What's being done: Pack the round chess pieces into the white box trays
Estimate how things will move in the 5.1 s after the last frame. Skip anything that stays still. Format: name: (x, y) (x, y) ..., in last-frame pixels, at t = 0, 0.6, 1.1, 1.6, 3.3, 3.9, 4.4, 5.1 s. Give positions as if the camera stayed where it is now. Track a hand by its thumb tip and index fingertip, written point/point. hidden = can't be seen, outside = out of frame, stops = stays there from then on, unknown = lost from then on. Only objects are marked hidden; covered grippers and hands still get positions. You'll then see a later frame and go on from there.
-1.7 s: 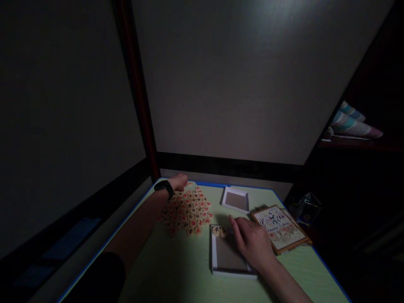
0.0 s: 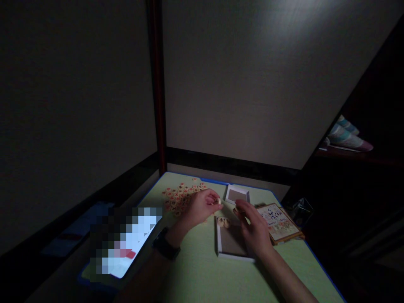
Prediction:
round wooden chess piece: (235, 210) hidden hidden hidden (229, 244) (230, 244) stops
left hand: (221, 209)/(218, 202) (208, 236)/(210, 234) (201, 230)/(210, 229) (201, 230)/(211, 229) (211, 225)/(217, 225) (225, 237)/(230, 238) (231, 247)/(236, 246) (225, 232)/(227, 232)
right hand: (239, 213)/(234, 205) (222, 204)/(217, 205) (220, 204)/(216, 206) (205, 192)/(204, 193) (238, 246)/(224, 250) (241, 243)/(232, 238) (242, 242)/(232, 240) (236, 235)/(233, 234)

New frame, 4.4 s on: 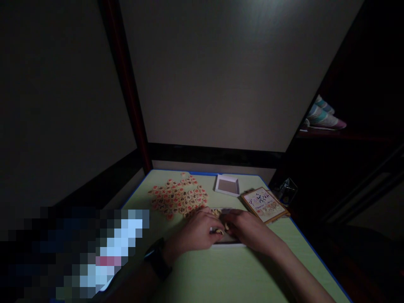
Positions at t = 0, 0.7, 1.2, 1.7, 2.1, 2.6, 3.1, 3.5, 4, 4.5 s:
round wooden chess piece: (219, 231) (220, 231) (219, 231) (218, 229) (212, 225) hidden hidden hidden (211, 222) (211, 222)
round wooden chess piece: (227, 226) (226, 221) (225, 223) (224, 226) (217, 223) hidden hidden hidden (217, 215) (217, 215)
left hand: (222, 236)/(227, 235) (216, 223)/(218, 223) (206, 211)/(210, 212) (204, 212)/(204, 214) (210, 228)/(204, 230) (208, 230)/(206, 231) (209, 229)/(206, 231) (210, 229)/(206, 230) (211, 227)/(205, 229) (179, 190)/(180, 191)
right hand: (233, 229)/(224, 228) (226, 224)/(224, 223) (222, 233)/(218, 230) (228, 232)/(219, 230) (220, 229)/(212, 225) (218, 226)/(213, 221) (214, 224)/(206, 217) (218, 225)/(208, 217) (230, 210)/(225, 205) (232, 208)/(225, 207)

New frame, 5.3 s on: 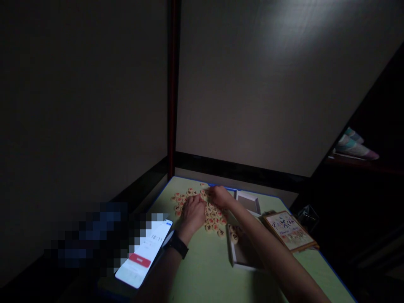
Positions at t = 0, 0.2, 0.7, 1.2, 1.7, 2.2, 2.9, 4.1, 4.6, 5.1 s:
round wooden chess piece: hidden hidden (241, 213) (241, 241) (240, 240) (238, 241) (239, 241) (243, 238) (241, 237) hidden
left hand: (202, 207)/(205, 208) (201, 208)/(205, 208) (206, 209)/(205, 208) (203, 207)/(202, 204) (204, 207)/(201, 204) (204, 206)/(202, 204) (204, 206)/(201, 205) (241, 244)/(237, 227) stops
right hand: (214, 197)/(210, 198) (210, 196)/(207, 197) (239, 216)/(234, 212) (248, 248)/(245, 244) (246, 245)/(246, 242) (242, 244)/(244, 243) (245, 246)/(245, 244) (247, 236)/(248, 234) (246, 241)/(243, 238) (246, 243)/(243, 243)

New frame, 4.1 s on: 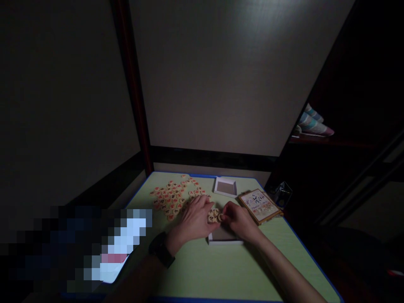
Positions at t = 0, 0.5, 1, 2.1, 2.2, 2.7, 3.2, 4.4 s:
left hand: (218, 224)/(214, 210) (216, 224)/(213, 212) (216, 225)/(214, 213) (196, 194)/(196, 193) (187, 190)/(190, 190) (186, 193)/(190, 191) (199, 225)/(202, 216) (204, 208)/(206, 203)
right hand: (224, 216)/(224, 214) (223, 221)/(219, 218) (222, 222)/(219, 223) (229, 207)/(226, 208) (228, 207)/(226, 209) (226, 208)/(224, 211) (226, 208)/(224, 211) (212, 198)/(207, 194)

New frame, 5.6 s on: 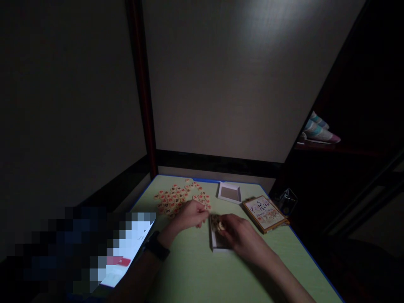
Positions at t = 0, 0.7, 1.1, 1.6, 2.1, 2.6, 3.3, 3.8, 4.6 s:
round wooden chess piece: hidden hidden hidden hidden hidden (214, 198) (225, 202) (227, 224) (222, 225)
left hand: (208, 216)/(206, 221) (205, 238)/(207, 246) (207, 231)/(207, 241) (206, 232)/(207, 242) (209, 232)/(207, 242) (208, 232)/(207, 241) (209, 230)/(205, 242) (212, 222)/(211, 233) (212, 228)/(211, 231)
right hand: (223, 231)/(217, 226) (223, 236)/(218, 231) (234, 230)/(231, 225) (221, 239)/(215, 233) (215, 204)/(213, 205) (218, 200)/(214, 200) (228, 206)/(221, 205) (232, 235)/(230, 227) (227, 231)/(227, 227)

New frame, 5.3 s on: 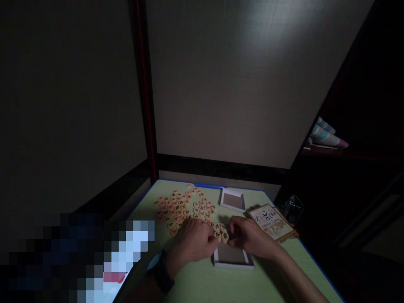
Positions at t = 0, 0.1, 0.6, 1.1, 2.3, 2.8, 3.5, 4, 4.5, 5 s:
left hand: (214, 239)/(209, 246) (217, 251)/(214, 252) (232, 275)/(227, 265) (224, 257)/(221, 251) (228, 262)/(225, 255) (226, 262)/(222, 257) (227, 263)/(223, 255) (227, 262)/(223, 253) (223, 256)/(226, 229) (215, 244)/(215, 235)
right hand: (234, 243)/(233, 235) (236, 237)/(237, 231) (229, 204)/(225, 202) (217, 199)/(211, 201) (193, 195)/(193, 192) (198, 194)/(192, 196) (198, 199)/(192, 199) (196, 198)/(191, 198) (156, 205)/(156, 204) (163, 192)/(162, 189)

